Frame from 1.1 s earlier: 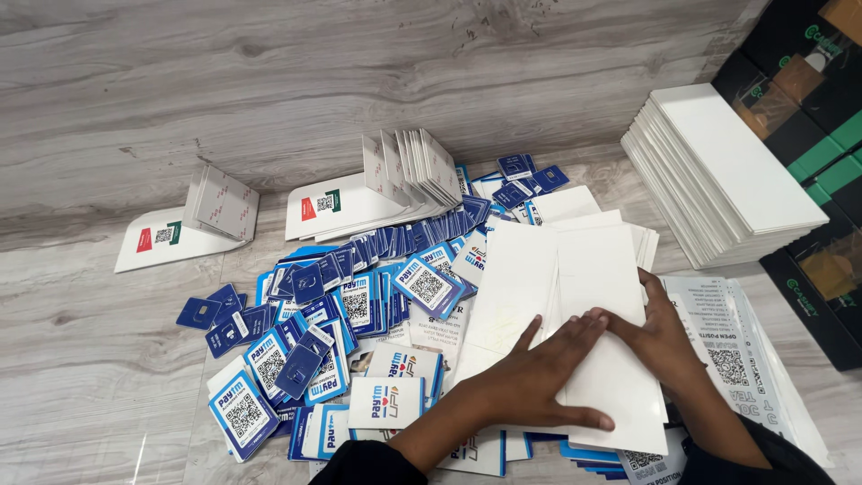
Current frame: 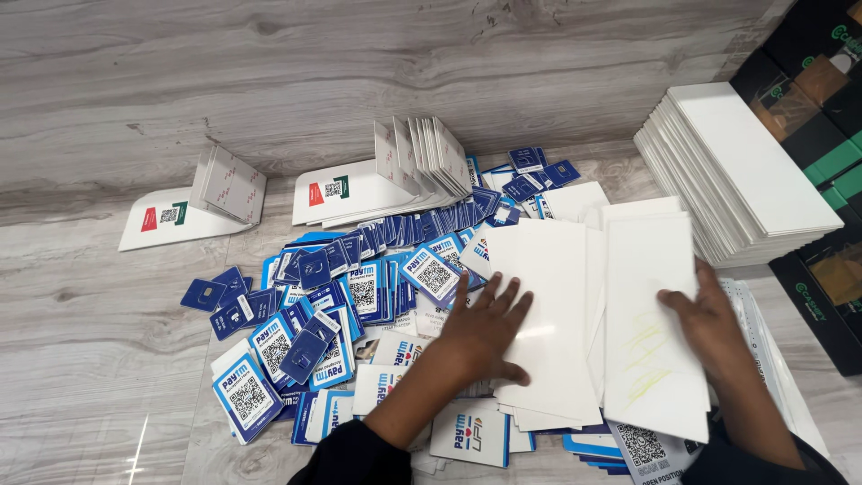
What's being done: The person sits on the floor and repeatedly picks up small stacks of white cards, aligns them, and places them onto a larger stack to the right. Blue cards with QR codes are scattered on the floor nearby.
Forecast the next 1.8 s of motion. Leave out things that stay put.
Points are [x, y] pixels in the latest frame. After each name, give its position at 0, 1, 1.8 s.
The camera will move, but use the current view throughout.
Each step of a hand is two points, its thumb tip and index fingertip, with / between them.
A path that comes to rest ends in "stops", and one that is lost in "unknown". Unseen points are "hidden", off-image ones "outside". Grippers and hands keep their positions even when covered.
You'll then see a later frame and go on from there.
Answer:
small stack of white cards: [652, 323] [626, 332] [650, 273]
left hand: [530, 389]/[529, 294] [601, 397]/[580, 283] [602, 354]/[560, 253]
right hand: [661, 295]/[677, 259] [607, 313]/[637, 264] [606, 328]/[654, 287]

